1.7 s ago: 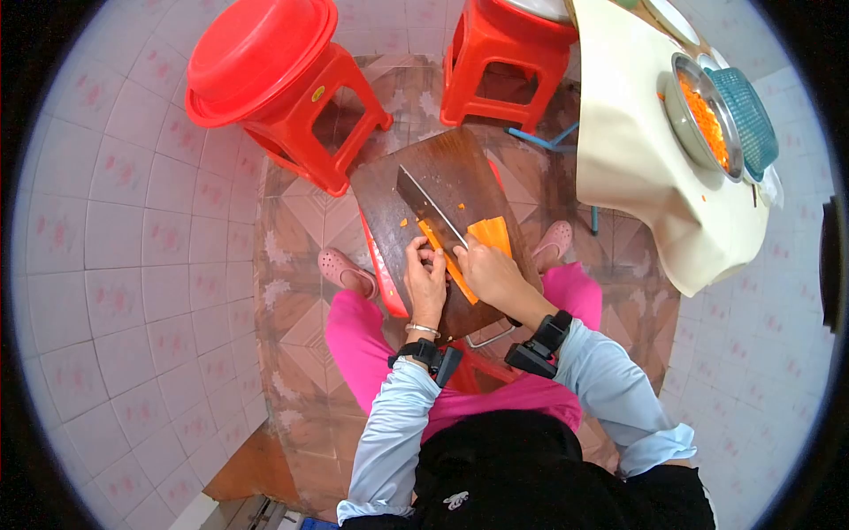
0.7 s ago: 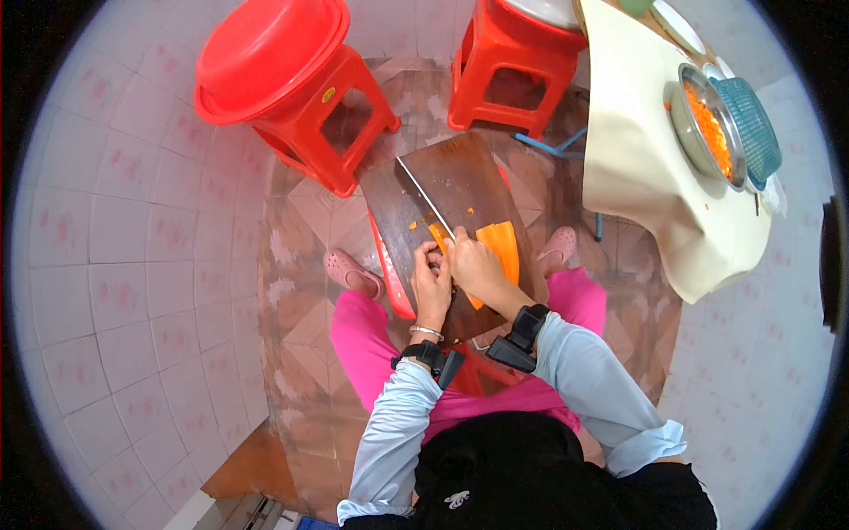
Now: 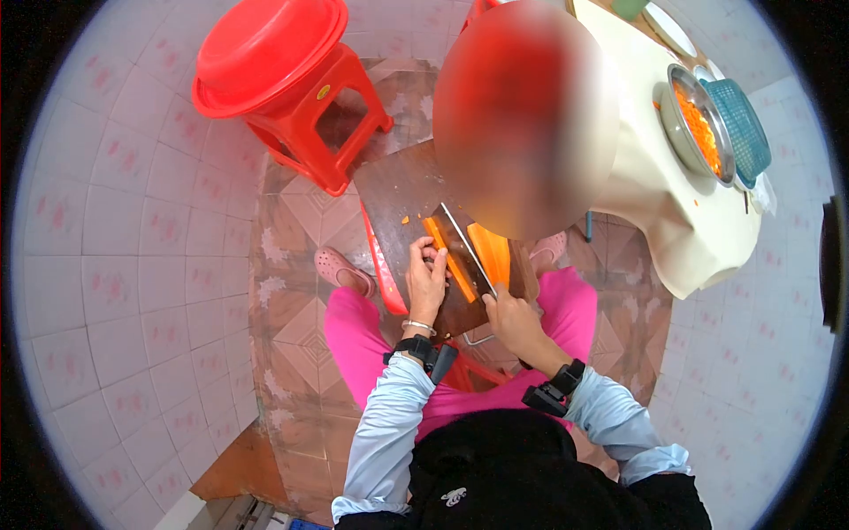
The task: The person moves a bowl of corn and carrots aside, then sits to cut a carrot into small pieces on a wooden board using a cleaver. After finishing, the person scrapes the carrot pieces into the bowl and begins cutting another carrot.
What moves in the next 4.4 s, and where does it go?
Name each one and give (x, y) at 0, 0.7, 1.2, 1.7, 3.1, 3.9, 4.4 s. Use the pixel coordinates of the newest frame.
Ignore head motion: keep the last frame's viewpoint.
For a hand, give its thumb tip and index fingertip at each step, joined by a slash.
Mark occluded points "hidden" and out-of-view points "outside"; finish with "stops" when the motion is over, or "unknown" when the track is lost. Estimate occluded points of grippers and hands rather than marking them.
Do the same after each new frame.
steel cleaver: (462, 247) (458, 244) (462, 258) (458, 252) (536, 240) (540, 271) (537, 263)
long carrot piece: (450, 260) (447, 261) (446, 260) (446, 262) (452, 254) (432, 262) (431, 255)
left hand: (443, 252)/(431, 241) (440, 253)/(429, 243) (441, 254)/(430, 243) (442, 254)/(431, 243) (449, 251)/(432, 241) (439, 255)/(417, 235) (470, 259)/(464, 241)

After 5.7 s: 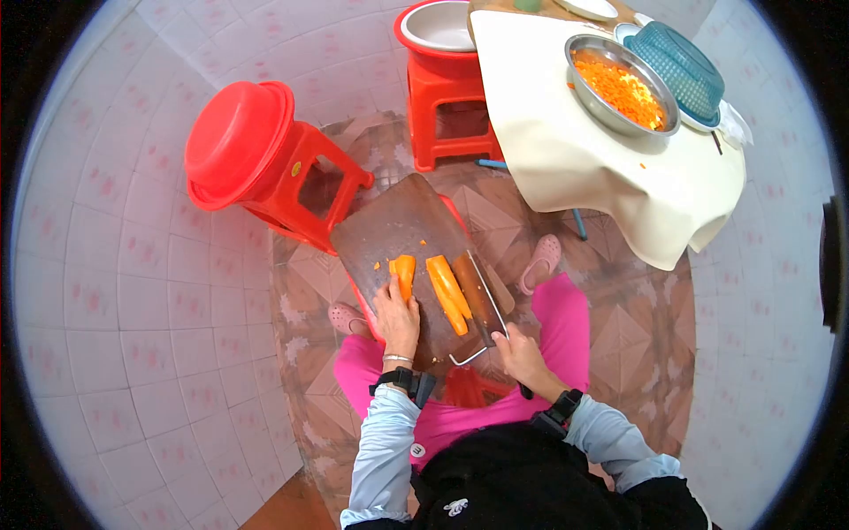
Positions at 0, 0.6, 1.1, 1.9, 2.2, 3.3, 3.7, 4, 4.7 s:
steel cleaver: (480, 295) (474, 299) (462, 288) (448, 269) (442, 271) (426, 252) (442, 266) (448, 276) (426, 251)
left hand: (412, 300)/(394, 277) (442, 289)/(421, 273) (432, 285)/(417, 273) (432, 283)/(427, 276) (433, 283)/(428, 276) unknown
right hand: (497, 334)/(506, 336) (492, 339)/(501, 340) (481, 327)/(492, 327) (471, 310)/(481, 311) (465, 312)/(475, 313) (447, 292)/(458, 293) (465, 307)/(478, 307) (470, 315)/(482, 316) (447, 292)/(461, 295)

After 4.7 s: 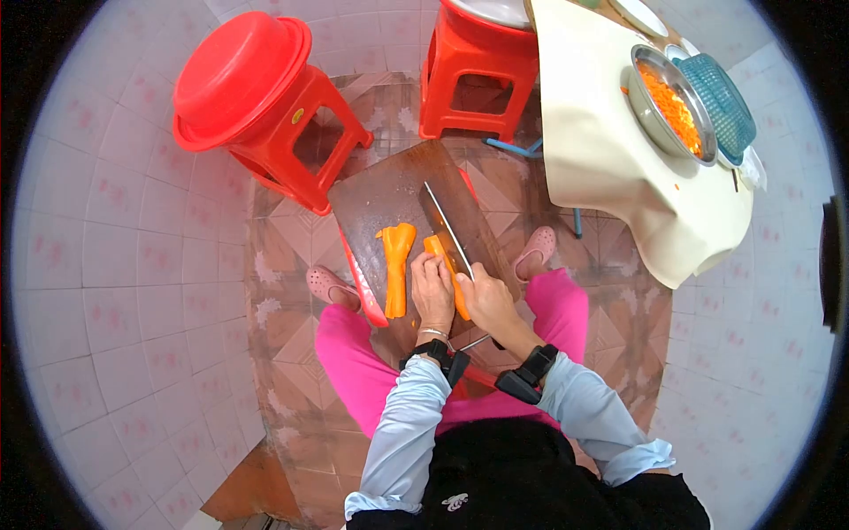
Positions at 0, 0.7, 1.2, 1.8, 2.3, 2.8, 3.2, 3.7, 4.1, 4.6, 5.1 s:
steel cleaver: (444, 228) (467, 260) (468, 259) (452, 241) (462, 267) (455, 255) (450, 242) (463, 259) (455, 242) (444, 215) (453, 246)
right hand: (463, 277)/(475, 281) (483, 310)/(494, 310) (489, 305)/(500, 305) (470, 287)/(480, 287) (475, 316)/(485, 316) (468, 302)/(478, 303) (465, 293)/(470, 283) (482, 308)/(488, 305) (470, 290)/(480, 291) (455, 262)/(466, 265) (466, 292)/(478, 292)

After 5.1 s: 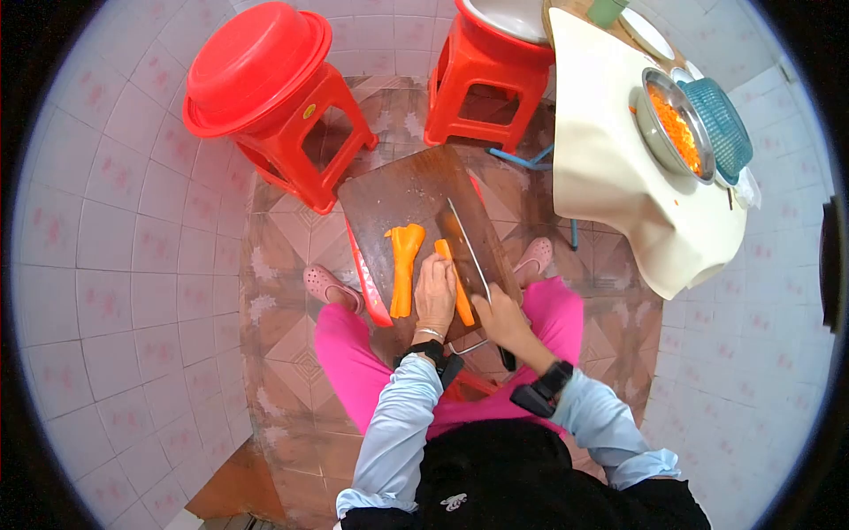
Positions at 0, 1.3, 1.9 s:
right hand: (474, 294)/(485, 295) (466, 295)/(480, 276) (472, 305)/(486, 282)

